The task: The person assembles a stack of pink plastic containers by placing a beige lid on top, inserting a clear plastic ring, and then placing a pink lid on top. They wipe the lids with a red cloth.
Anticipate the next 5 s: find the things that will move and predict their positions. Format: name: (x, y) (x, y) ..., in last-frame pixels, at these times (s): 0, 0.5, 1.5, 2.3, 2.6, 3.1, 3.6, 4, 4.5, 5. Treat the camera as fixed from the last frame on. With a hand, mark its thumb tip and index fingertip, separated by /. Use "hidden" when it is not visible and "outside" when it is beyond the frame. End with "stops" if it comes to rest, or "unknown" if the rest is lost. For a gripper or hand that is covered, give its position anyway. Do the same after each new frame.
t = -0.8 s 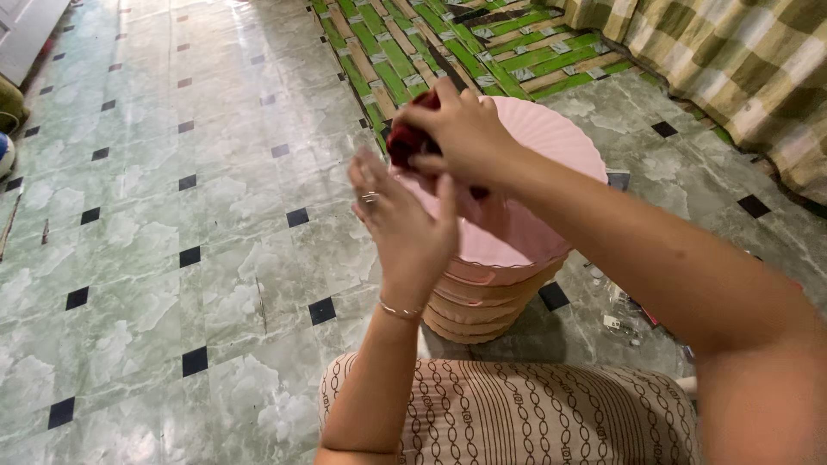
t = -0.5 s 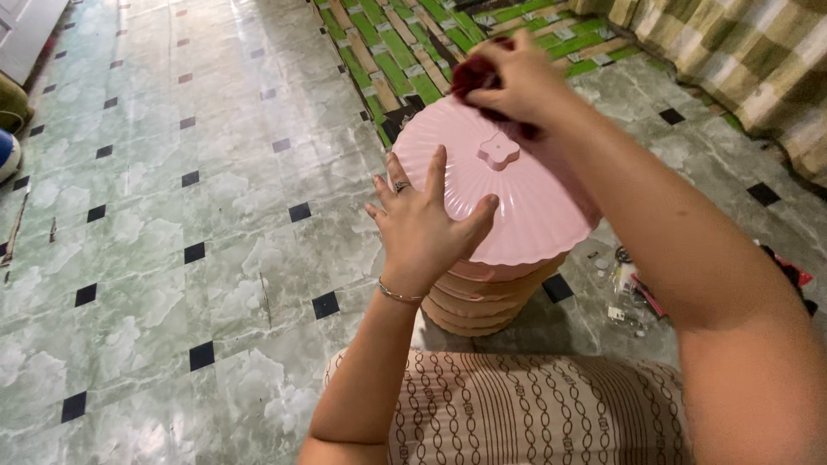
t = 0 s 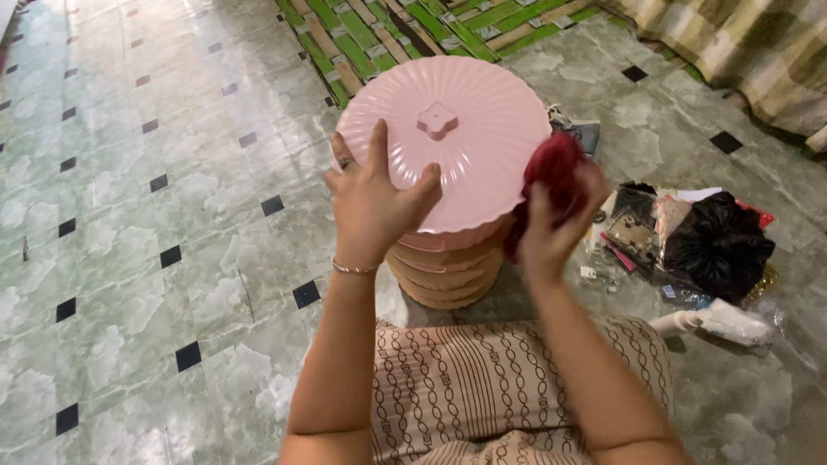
dark red cloth: (548, 181) (552, 151) (470, 192) (509, 161) (501, 75) (392, 58) (554, 136) (524, 200) (534, 172) (534, 218)
left hand: (435, 174)/(376, 121) (440, 170)/(383, 119) (439, 175)/(387, 122) (436, 176)/(384, 121) (444, 177)/(393, 124) (446, 182)/(387, 125) (436, 183)/(378, 127) (439, 186)/(384, 128) (438, 186)/(385, 130) (441, 177)/(380, 116)
right hand: (535, 186)/(576, 166) (531, 157)/(567, 131) (469, 229)/(459, 189) (494, 189)/(505, 154) (486, 78)/(495, 41) (391, 87)/(383, 50) (538, 148)/(557, 118) (505, 219)/(523, 189) (518, 188)/(539, 160) (526, 223)/(556, 203)

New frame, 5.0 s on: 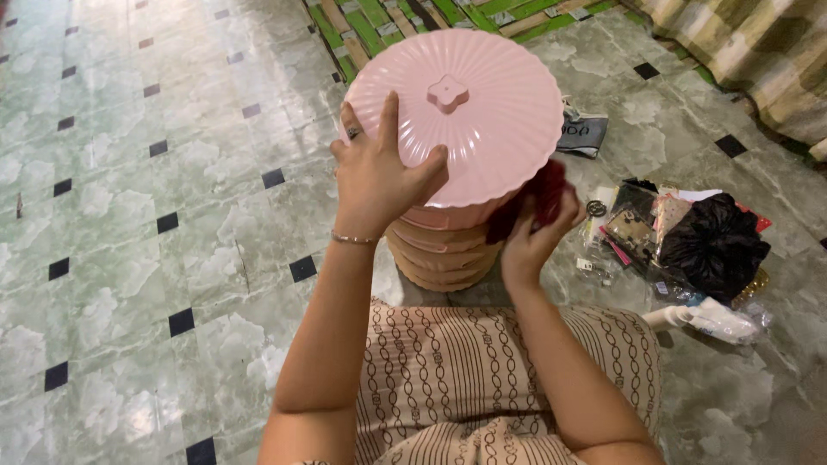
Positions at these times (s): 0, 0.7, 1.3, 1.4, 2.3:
dark red cloth: (538, 200) (462, 245) (522, 206) (521, 193) (509, 184)
stack of plastic containers with pink lid: (452, 158) (455, 160) (432, 154) (424, 154) (413, 156)
left hand: (448, 150)/(392, 83) (380, 190)/(348, 179) (359, 194)/(346, 172) (346, 190)/(338, 165) (331, 195)/(328, 170)
right hand: (529, 205)/(561, 186) (464, 281)/(455, 245) (524, 223)/(528, 194) (527, 203)/(529, 173) (517, 180)/(517, 149)

